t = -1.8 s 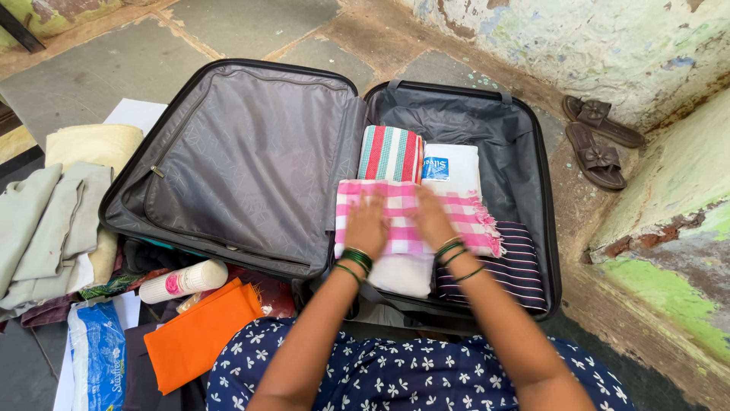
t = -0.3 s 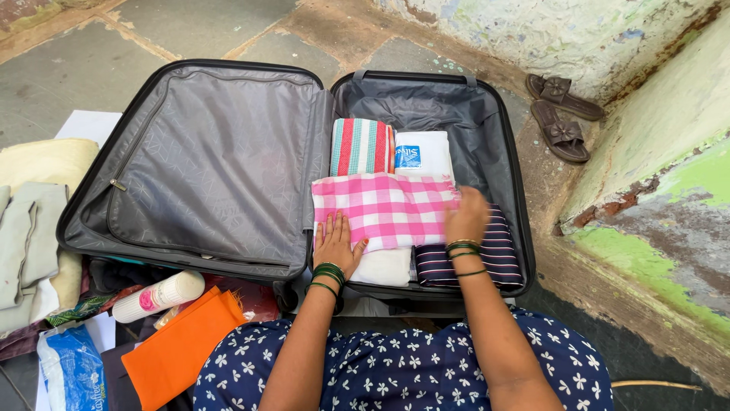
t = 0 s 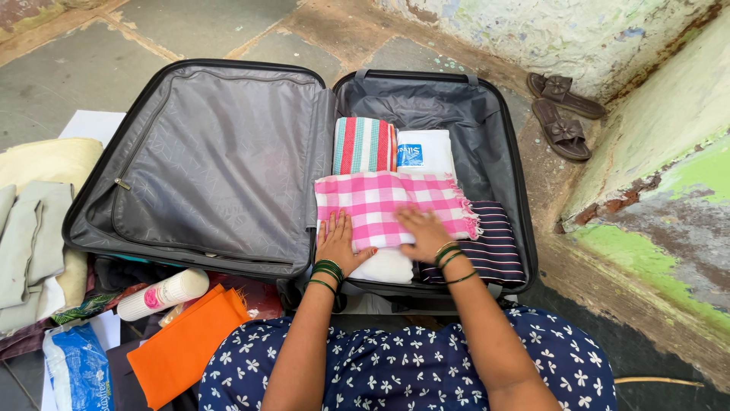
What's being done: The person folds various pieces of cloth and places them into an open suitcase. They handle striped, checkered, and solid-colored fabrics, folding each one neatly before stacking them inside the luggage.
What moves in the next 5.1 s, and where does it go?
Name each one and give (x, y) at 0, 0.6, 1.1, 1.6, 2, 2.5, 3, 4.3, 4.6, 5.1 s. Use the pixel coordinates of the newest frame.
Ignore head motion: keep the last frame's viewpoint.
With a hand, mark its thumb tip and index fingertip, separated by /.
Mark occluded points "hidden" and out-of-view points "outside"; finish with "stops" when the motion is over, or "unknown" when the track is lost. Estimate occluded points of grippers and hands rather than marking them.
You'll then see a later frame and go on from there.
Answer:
pink and white checkered cloth: (392, 210) (394, 198) (399, 217) (402, 218) (399, 221) (373, 225) (367, 224) (385, 219) (385, 233) (368, 233)
left hand: (376, 249)/(345, 213) (336, 227)/(333, 211) (327, 192)/(298, 170) (429, 216)/(413, 188) (399, 207)/(410, 200) (355, 206)/(394, 198) (331, 206)/(361, 197) (348, 194)/(368, 181) (342, 212)/(374, 199) (326, 216)/(362, 216)
right hand: (399, 248)/(393, 214) (458, 201)/(463, 185) (466, 184)/(470, 185) (460, 208)/(462, 211) (453, 205)/(448, 200) (391, 205)/(398, 192) (372, 219)/(371, 198) (407, 215)/(402, 206) (385, 218)/(391, 206) (352, 233)/(366, 206)

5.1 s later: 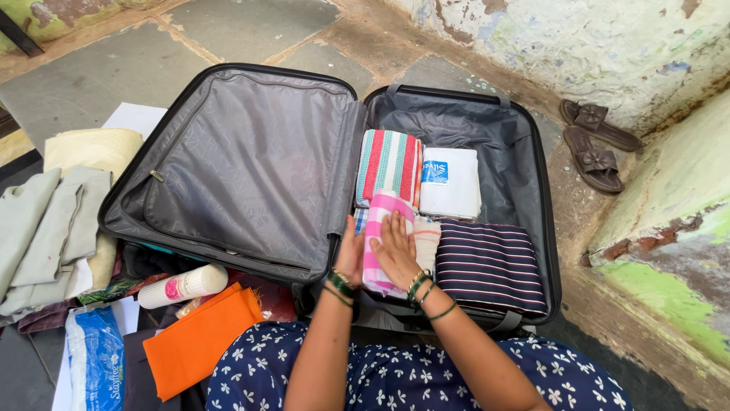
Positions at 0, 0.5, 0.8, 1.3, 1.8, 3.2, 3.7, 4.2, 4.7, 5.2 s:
pink and white checkered cloth: (388, 242) (387, 239) (384, 238) (381, 236) (380, 228) (468, 167) (472, 173) (463, 166) (449, 174) (451, 176)
left hand: (348, 221)/(383, 225) (403, 230)/(392, 206) (400, 237)/(383, 209) (407, 269)/(381, 215) (411, 274)/(376, 212) (446, 175)/(436, 136) (421, 168)/(432, 170) (441, 156)/(416, 120) (437, 167)/(428, 144) (448, 176)/(428, 150)
right hand: (373, 241)/(389, 214) (382, 244)/(381, 214) (389, 220)/(389, 200) (393, 227)/(404, 203) (389, 233)/(386, 231) (506, 173)/(474, 169) (471, 185)/(469, 173) (521, 179)/(491, 171) (465, 194)/(468, 183) (463, 172)/(487, 152)

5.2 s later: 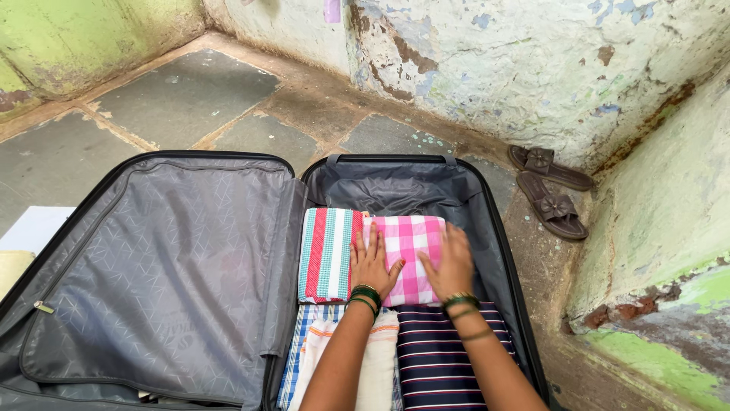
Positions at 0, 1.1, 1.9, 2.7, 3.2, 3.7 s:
left hand: (404, 258)/(377, 230) (397, 262)/(381, 235) (397, 263)/(380, 236) (308, 295)/(285, 251) (195, 372)/(138, 336) outside
right hand: (418, 253)/(441, 227) (396, 246)/(402, 225) (403, 248)/(411, 228) (402, 253)/(406, 233) (341, 278)/(342, 258) (149, 391)/(141, 370)

